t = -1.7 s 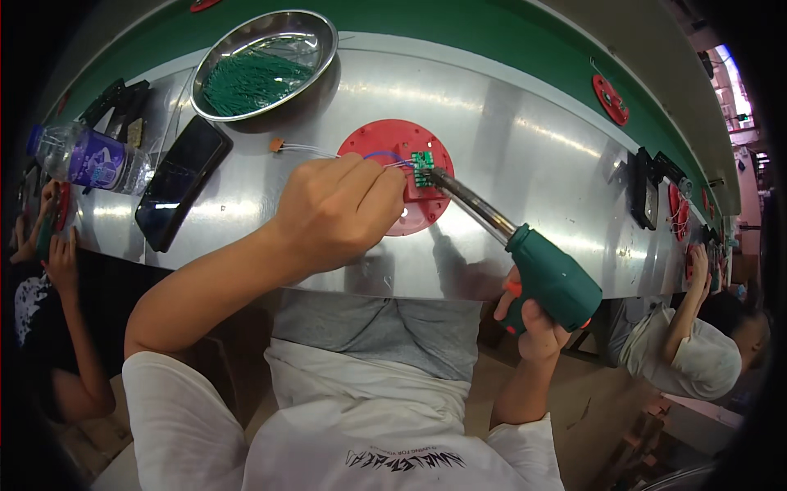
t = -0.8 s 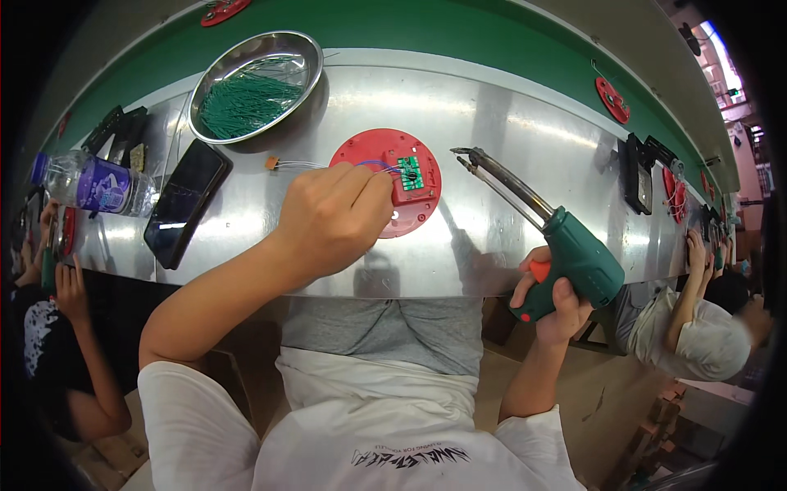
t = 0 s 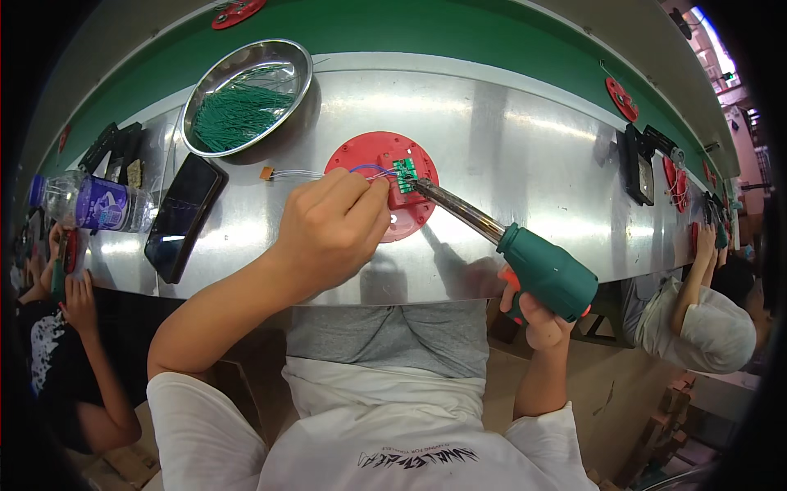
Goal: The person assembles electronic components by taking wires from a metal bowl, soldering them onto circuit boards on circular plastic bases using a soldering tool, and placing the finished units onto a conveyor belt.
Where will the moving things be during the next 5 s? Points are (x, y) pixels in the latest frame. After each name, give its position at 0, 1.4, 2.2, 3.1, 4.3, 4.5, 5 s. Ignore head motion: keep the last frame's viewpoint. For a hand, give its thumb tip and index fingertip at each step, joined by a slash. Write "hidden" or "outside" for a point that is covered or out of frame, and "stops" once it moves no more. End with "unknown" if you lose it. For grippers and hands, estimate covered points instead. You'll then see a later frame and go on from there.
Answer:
green soldering gun: (536, 264) (553, 261) (620, 200) (622, 216) (618, 222) (620, 223) (624, 220)
red round base with circuit board: (237, 12) (237, 12) (237, 12) (237, 12) (237, 12) outside outside
left hand: (378, 203)/(381, 187) (388, 194)/(386, 189) (399, 211)/(395, 200) (396, 201)/(390, 191) outside outside outside
right hand: (520, 297)/(520, 251) (535, 294)/(530, 259) (629, 215)/(600, 199) (624, 223)/(596, 210) (620, 236)/(595, 220) (620, 237)/(596, 222) (623, 228)/(597, 213)

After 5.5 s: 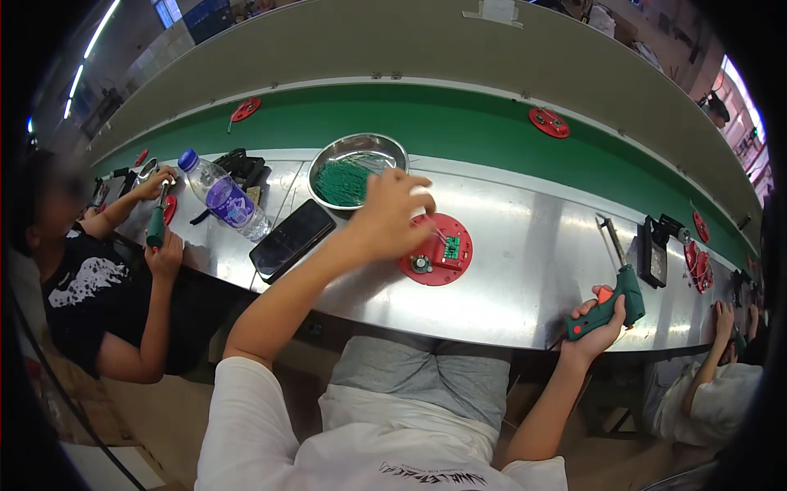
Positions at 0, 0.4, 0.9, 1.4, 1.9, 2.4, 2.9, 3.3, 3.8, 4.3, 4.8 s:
green soldering gun: (626, 292) (625, 291) (622, 288) (539, 326) (533, 315) (555, 310) (539, 318) (536, 315) (554, 306) (589, 289) (605, 297)
red round base with circuit board: (435, 249) (435, 249) (435, 249) (435, 249) (435, 249) (435, 249) (435, 249) (435, 249) (435, 249) (435, 247) (490, 136)
short green wire: hidden hidden (365, 180) (438, 245) (440, 246) (441, 247) (436, 250) (436, 251) (437, 250) (437, 249) hidden
left hand: (425, 215)/(423, 205) (382, 171)/(380, 169) (394, 168)/(404, 154) (429, 252)/(429, 250) (432, 252)/(432, 248) (432, 253)/(433, 249) (423, 258)/(420, 257) (420, 255)/(423, 251) (427, 257)/(419, 259) (423, 258)/(422, 255) (494, 164)/(522, 136)
right hand: (622, 296)/(604, 288) (621, 297)/(603, 289) (614, 303)/(592, 290) (520, 349)/(525, 318) (515, 341)/(519, 309) (541, 335)/(542, 303) (519, 341)/(523, 315) (520, 338)/(518, 317) (540, 329)/(536, 302) (580, 304)/(568, 288) (597, 304)/(581, 296)

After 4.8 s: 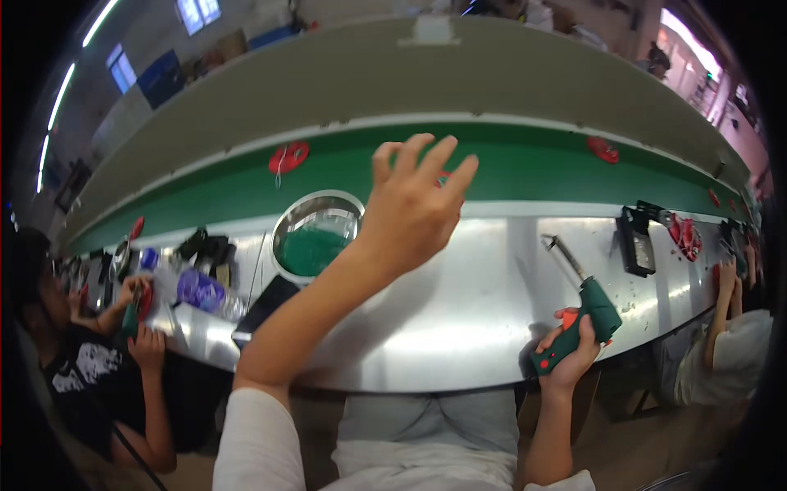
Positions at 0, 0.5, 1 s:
red round base with circuit board: (440, 179) (430, 136) (430, 136)
left hand: (451, 208)/(475, 171) (543, 259)/(598, 220) (380, 245)/(385, 155)

